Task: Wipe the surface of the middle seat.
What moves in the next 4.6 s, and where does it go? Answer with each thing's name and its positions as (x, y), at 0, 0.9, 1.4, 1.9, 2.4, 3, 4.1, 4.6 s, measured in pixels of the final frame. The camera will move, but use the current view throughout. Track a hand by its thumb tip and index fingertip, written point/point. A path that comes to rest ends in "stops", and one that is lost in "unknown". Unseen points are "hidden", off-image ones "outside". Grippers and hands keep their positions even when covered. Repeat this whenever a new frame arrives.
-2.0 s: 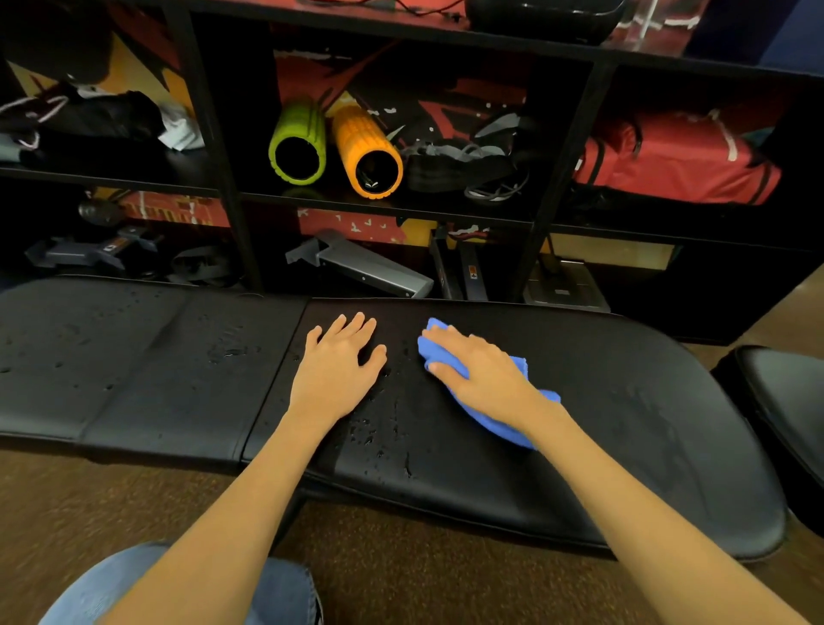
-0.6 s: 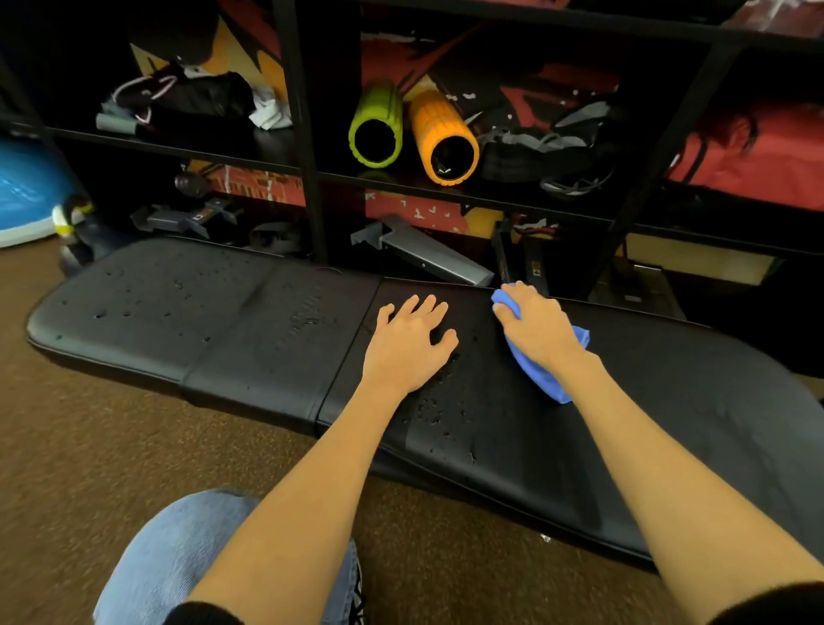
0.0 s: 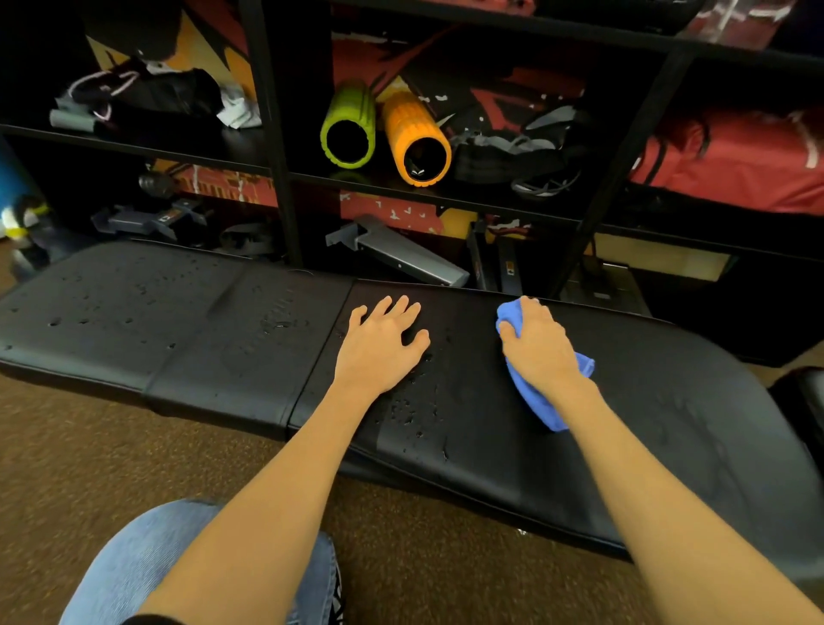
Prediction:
blue cleaning cloth: (542, 366) (500, 426) (581, 468) (518, 493) (534, 439) (514, 458) (511, 328) (509, 363)
left hand: (422, 326)/(415, 296) (425, 358)/(423, 328) (427, 361)/(427, 331) (426, 364)/(426, 333) (425, 364)/(425, 333) (425, 366)/(427, 334) (395, 345)/(382, 300) (396, 343)/(378, 300)
right hand: (506, 324)/(523, 304) (444, 377)/(459, 346) (534, 420)/(533, 380) (451, 457)/(439, 410) (486, 400)/(476, 372) (464, 416)/(453, 375) (474, 289)/(471, 291) (472, 335)/(462, 308)

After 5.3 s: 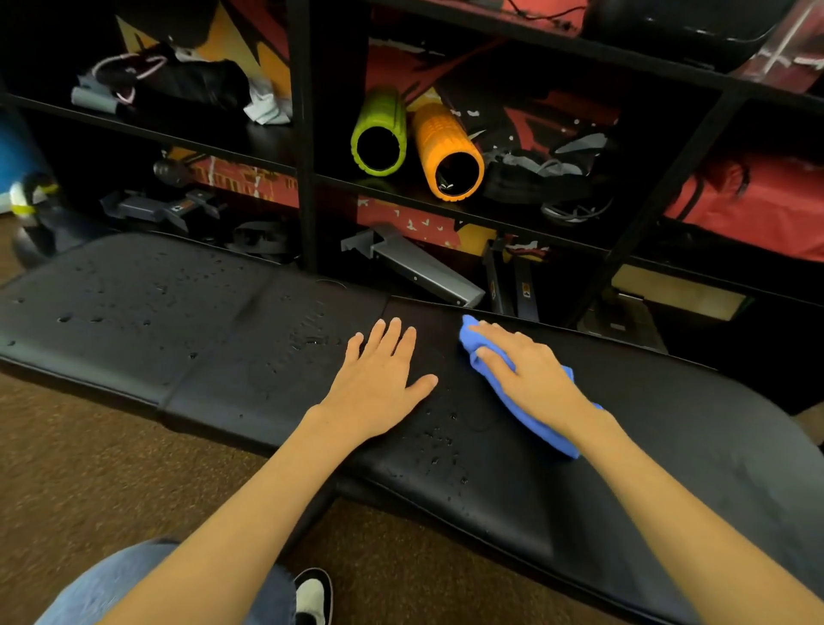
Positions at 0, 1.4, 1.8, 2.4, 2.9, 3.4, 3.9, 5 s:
blue cleaning cloth: (527, 387) (455, 371) (459, 347) (479, 370) (440, 378) (439, 367) (446, 363) (490, 423)
left hand: (432, 371)/(409, 317) (410, 375)/(379, 310) (409, 379)/(380, 312) (347, 337)/(362, 312) (350, 336)/(363, 312) (350, 334)/(364, 310) (345, 336)/(362, 311) (356, 334)/(365, 308)
right hand: (484, 353)/(475, 324) (405, 347)/(391, 318) (423, 304)/(419, 293) (437, 338)/(424, 317) (391, 353)/(380, 325) (386, 331)/(385, 307) (411, 332)/(394, 326) (438, 400)/(415, 370)

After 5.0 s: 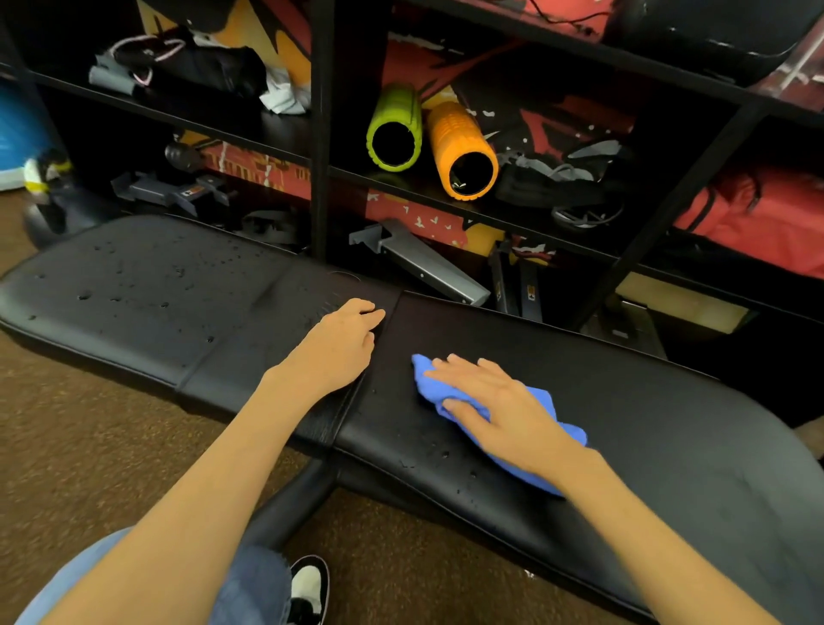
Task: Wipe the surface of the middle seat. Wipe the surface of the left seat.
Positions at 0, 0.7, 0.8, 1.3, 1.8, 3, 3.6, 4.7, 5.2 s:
blue cleaning cloth: (501, 423) (504, 445) (504, 456) (520, 461) (432, 403) (469, 450) (509, 509) (406, 406) (389, 429)
left hand: (370, 328)/(380, 303) (365, 330)/(376, 306) (382, 335)/(393, 315) (574, 473)/(526, 421) (471, 392)/(418, 344) (501, 425)/(483, 385) (549, 498)/(536, 459) (439, 386)/(415, 353) (421, 396)/(419, 357)
right hand: (450, 397)/(428, 367) (442, 417)/(428, 377) (454, 412)/(449, 367) (590, 405)/(591, 382) (593, 416)/(593, 390) (593, 411)/(595, 386) (595, 414)/(597, 389) stops

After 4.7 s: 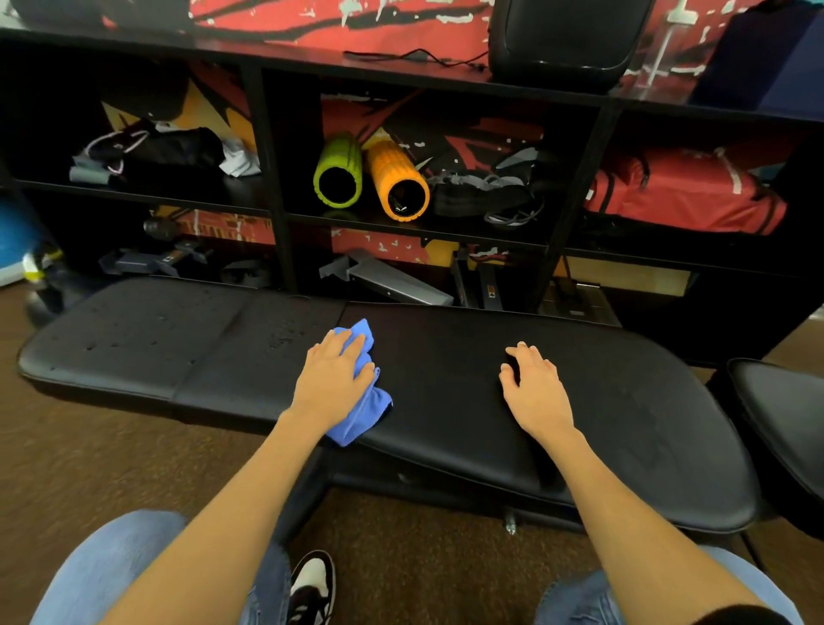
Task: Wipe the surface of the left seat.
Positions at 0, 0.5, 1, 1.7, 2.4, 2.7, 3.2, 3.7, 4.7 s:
blue cleaning cloth: (353, 384) (340, 403) (354, 422) (380, 375) (383, 341) (363, 317) (373, 328) (357, 344) (361, 331)
left hand: (371, 362)/(358, 345) (360, 372)/(357, 345) (370, 391)/(365, 359) (365, 326)/(364, 302) (258, 333)/(238, 310) (251, 332)/(226, 313) stops
right hand: (505, 366)/(509, 348) (507, 365)/(511, 347) (505, 366)/(509, 348) (432, 334)/(431, 313) (364, 318)/(370, 303) (326, 295)/(330, 291) (345, 309)/(339, 316) (325, 337)/(315, 325) (323, 311)/(325, 296)

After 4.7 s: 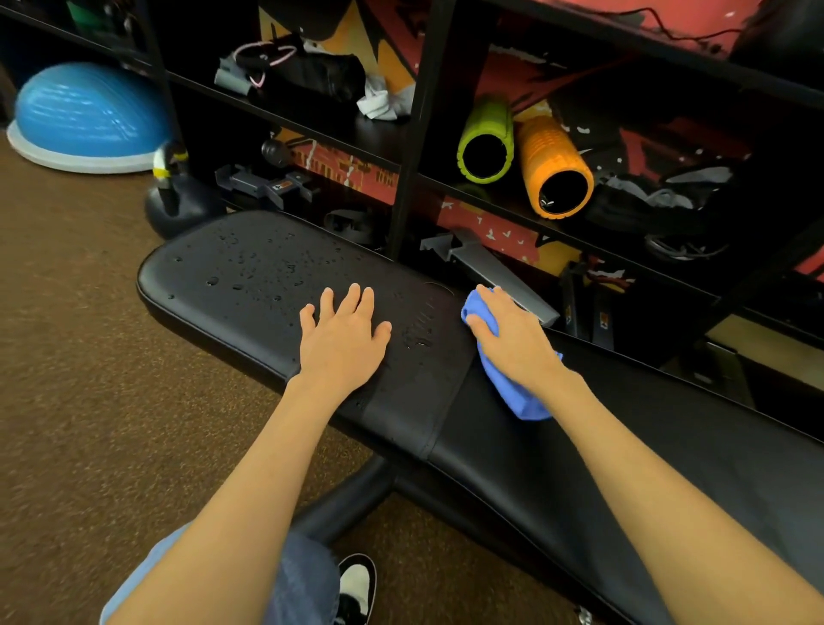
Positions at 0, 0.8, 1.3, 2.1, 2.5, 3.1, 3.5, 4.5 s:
blue cleaning cloth: (510, 356) (499, 356) (506, 403) (507, 398) (472, 357) (464, 334) (496, 365) (445, 322)
right hand: (472, 318)/(473, 297) (464, 312)/(467, 294) (460, 376)/(447, 338) (461, 362)/(456, 322) (430, 316)/(425, 290) (430, 288)/(430, 282) (457, 328)/(442, 304) (410, 271)/(421, 286)

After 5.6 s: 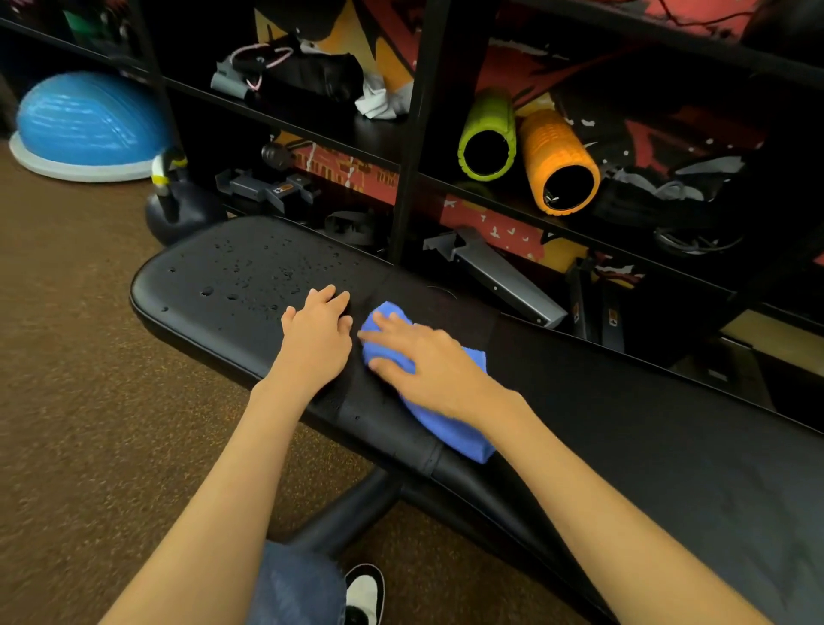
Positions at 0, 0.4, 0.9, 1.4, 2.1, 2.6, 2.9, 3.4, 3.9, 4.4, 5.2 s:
blue cleaning cloth: (430, 383) (479, 359) (463, 441) (435, 447) (418, 358) (422, 380) (369, 402) (384, 397) (381, 343) (350, 380) (362, 368)
left hand: (343, 312)/(341, 285) (344, 313)/(340, 284) (346, 310)/(344, 282) (340, 315)/(344, 286) (364, 290)/(353, 266) (454, 348)/(432, 338) (396, 377)/(388, 350) (413, 367)/(425, 334) (406, 308)/(403, 295) (378, 334)/(389, 312) (391, 324)/(394, 296)
right hand: (375, 356)/(360, 325) (432, 315)/(428, 292) (400, 425)/(375, 394) (368, 447)/(345, 415) (385, 286)/(392, 271) (506, 356)/(514, 326) stops

